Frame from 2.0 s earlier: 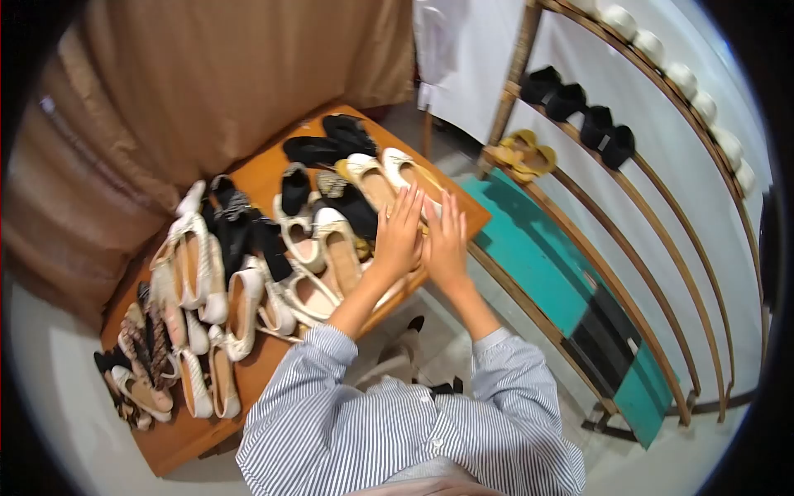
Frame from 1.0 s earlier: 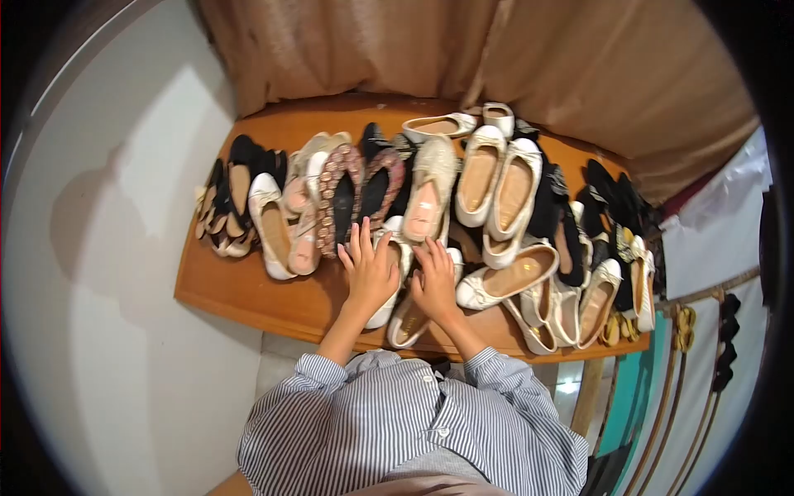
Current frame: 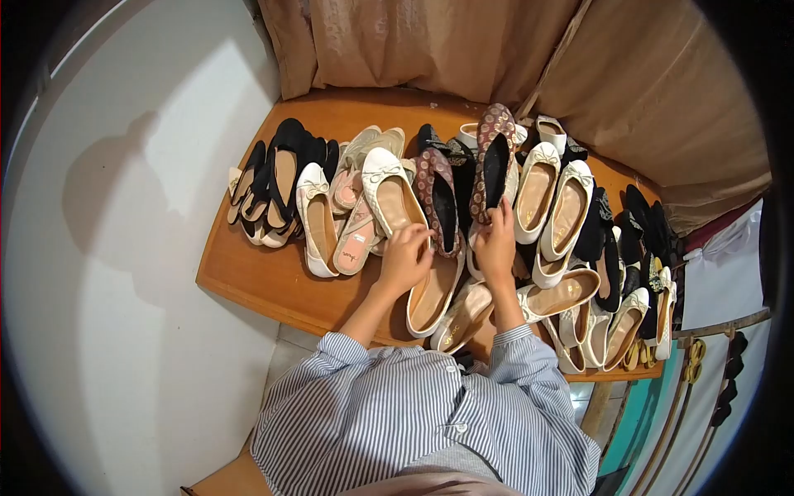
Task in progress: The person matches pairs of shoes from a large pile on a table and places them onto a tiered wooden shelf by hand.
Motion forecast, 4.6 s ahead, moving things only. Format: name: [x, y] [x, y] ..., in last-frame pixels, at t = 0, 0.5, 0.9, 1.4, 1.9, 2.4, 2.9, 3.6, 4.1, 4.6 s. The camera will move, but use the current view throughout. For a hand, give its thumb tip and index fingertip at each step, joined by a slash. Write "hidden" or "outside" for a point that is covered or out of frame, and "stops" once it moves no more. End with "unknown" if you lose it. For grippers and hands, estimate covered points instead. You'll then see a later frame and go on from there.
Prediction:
brown patterned flat: [494, 161] [473, 184] stops
brown patterned flat: [438, 201] [426, 187] stops
white quilted ballet flat with bow: [393, 198] [395, 201] [444, 161] [466, 170] [445, 172] stops
beige floral embroidered mule: [359, 233] [359, 233] [383, 213] [357, 179] [344, 172] [352, 180] [373, 199] stops
beige mesh mule with pink insole: hidden hidden hidden [395, 208] [394, 206] [400, 207] [408, 219] [411, 218] [415, 228] [414, 226]
left hand: [433, 258]/[427, 228] [383, 260]/[381, 236] [369, 235]/[353, 217] [337, 200]/[338, 196] [323, 187]/[329, 185] [334, 197]/[337, 196] [354, 230]/[358, 212] [356, 234]/[349, 218] [378, 233]/[361, 213] [368, 227]/[357, 214]
right hand: [484, 232]/[489, 213] [410, 258]/[412, 245] [435, 224]/[442, 222] [458, 220]/[461, 204] [395, 245]/[404, 216] [409, 222]/[422, 205] [415, 238]/[427, 214] [408, 231]/[418, 221] [407, 239]/[419, 241] [404, 224]/[416, 204]

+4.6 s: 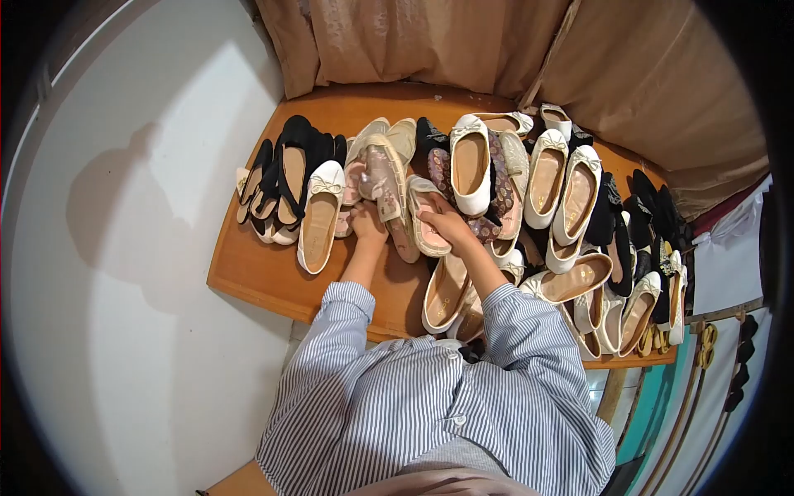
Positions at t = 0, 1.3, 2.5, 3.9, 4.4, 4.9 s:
beige mesh mule with pink insole: [427, 216] [487, 149] [506, 159] outside hidden hidden
beige mesh mule with pink insole: [361, 205] [413, 129] [441, 170] outside hidden hidden
left hand: [379, 219]/[368, 207] [393, 190]/[395, 195] [426, 211]/[425, 202] outside outside unknown
right hand: [416, 214]/[427, 194] [485, 184]/[501, 153] [503, 196]/[519, 172] outside outside unknown

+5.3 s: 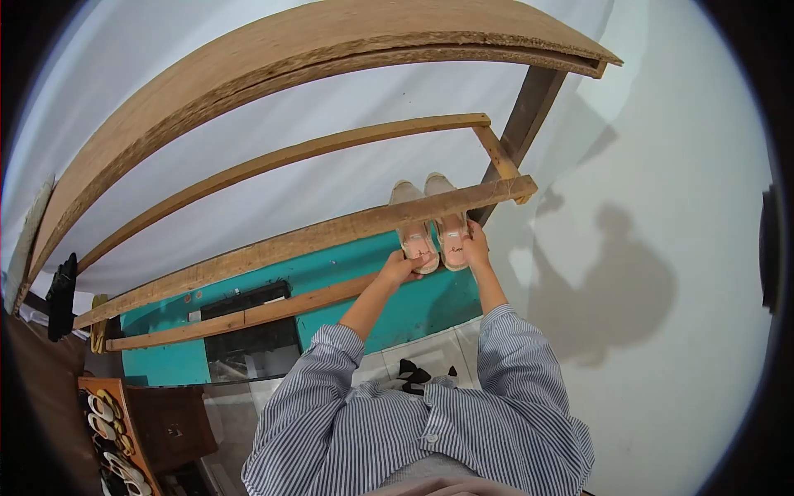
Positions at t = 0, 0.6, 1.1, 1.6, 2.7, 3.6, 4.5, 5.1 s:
beige mesh mule with pink insole: [448, 221] [452, 218] [443, 218] [362, 277] stops
cream ballet flat with bow: [123, 465] [123, 465] [123, 465] [123, 465] [123, 465] [121, 464] [102, 449] [92, 442]
cream ballet flat with bow: [102, 428] [102, 428] [102, 428] [102, 428] [102, 428] [100, 427] [93, 436] [86, 426]
left hand: [426, 254]/[422, 251] [436, 263]/[422, 256] [408, 271]/[382, 249] [186, 397]/[178, 392] [135, 481]/[133, 481] [133, 473]/[130, 474] [114, 458]/[112, 457] [105, 454]/[102, 452]
right hand: [463, 231]/[466, 218] [469, 233]/[469, 220] [434, 235]/[439, 217] [182, 386]/[174, 383] [131, 467]/[128, 465] [111, 439]/[108, 434] [110, 455]/[108, 452] [103, 448]/[100, 445]

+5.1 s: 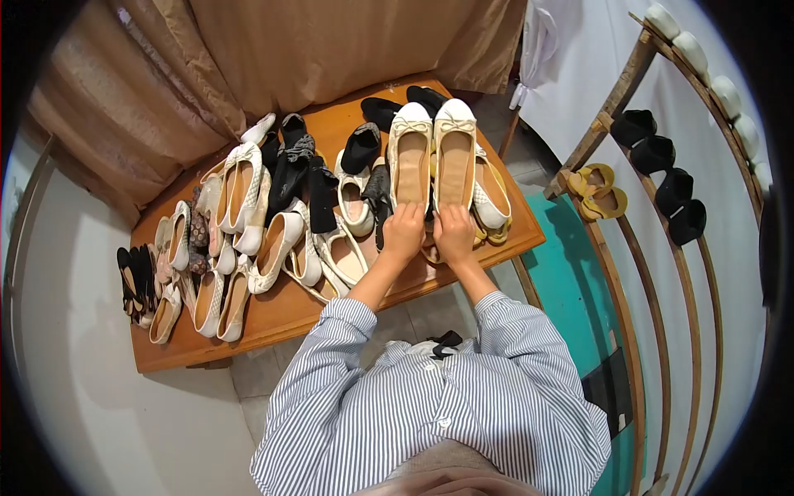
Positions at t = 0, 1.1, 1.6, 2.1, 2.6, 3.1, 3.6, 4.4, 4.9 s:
left hand: [422, 218]/[422, 207] [716, 346]/[730, 339] unknown
right hand: [436, 215]/[439, 208] [720, 356]/[725, 357] unknown

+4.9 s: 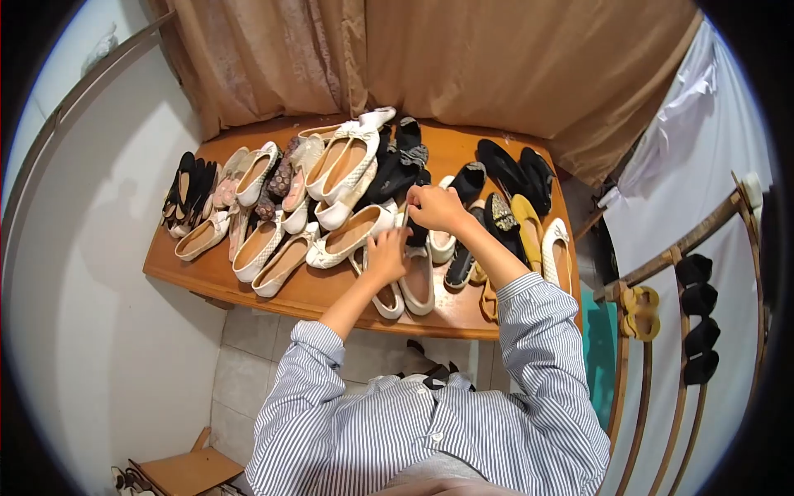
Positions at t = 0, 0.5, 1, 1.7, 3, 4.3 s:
white quilted ballet flat with bow: [351, 236] [348, 236] [345, 250] [340, 208] [315, 164] [315, 164]
black loafer with silver embroidery: [399, 174] [399, 174] [399, 177] [399, 173] [395, 173] [382, 150]
black loafer with gold embroidery: [466, 184] [466, 184] [466, 184] [466, 184] [466, 184] [437, 146]
left hand: [407, 260]/[409, 234] [405, 231]/[396, 208] [391, 239]/[376, 219] [394, 234]/[404, 222] [382, 199]/[382, 194] [372, 178]/[366, 165]
right hand: [415, 210]/[416, 204] [399, 194]/[401, 185] [379, 207]/[379, 192] [376, 203]/[377, 190] [386, 217]/[380, 210] [409, 184]/[410, 184]

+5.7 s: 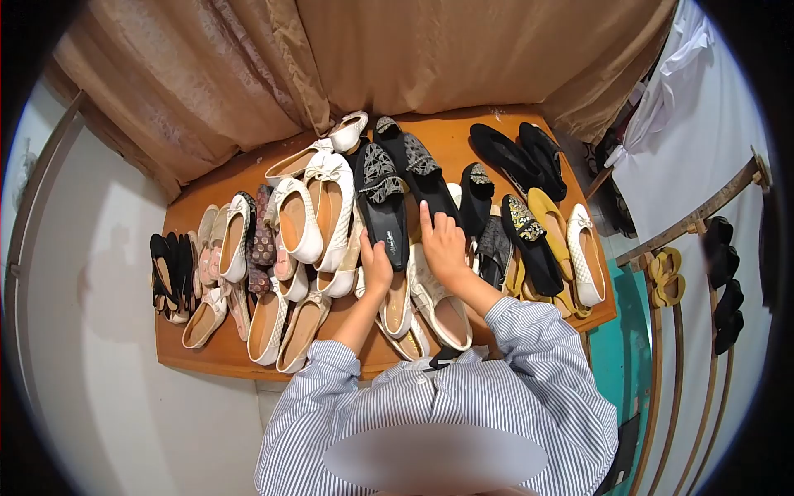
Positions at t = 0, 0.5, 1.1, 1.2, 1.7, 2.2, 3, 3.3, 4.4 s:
white quilted ballet flat with bow: [234, 238] [234, 238] [234, 238] [234, 238] [234, 238] [234, 238] [230, 240] [215, 245] [204, 256]
white quilted ballet flat with bow: [295, 219] [295, 219] [295, 219] [295, 219] [295, 219] [295, 218] [308, 209] stops
black loafer with silver embroidery: [382, 202] [403, 212] [425, 196] [414, 201] [414, 211] stops
black loafer with silver embroidery: [427, 181] [436, 226] [455, 224] [451, 226] [450, 237] stops
left hand: [374, 245]/[368, 228] [390, 240]/[389, 228] [402, 215]/[407, 199] [399, 215]/[396, 202] [388, 218]/[382, 205] [314, 252]/[307, 241] [244, 270]/[226, 258] [216, 271]/[211, 270] [250, 238]/[236, 232]
right hand: [433, 233]/[427, 203] [436, 258]/[432, 226] [463, 263]/[462, 244] [454, 276]/[456, 261] [407, 239]/[411, 221] [355, 258]/[359, 242] [305, 263]/[319, 253] [308, 254]/[320, 244] [308, 264]/[318, 253]

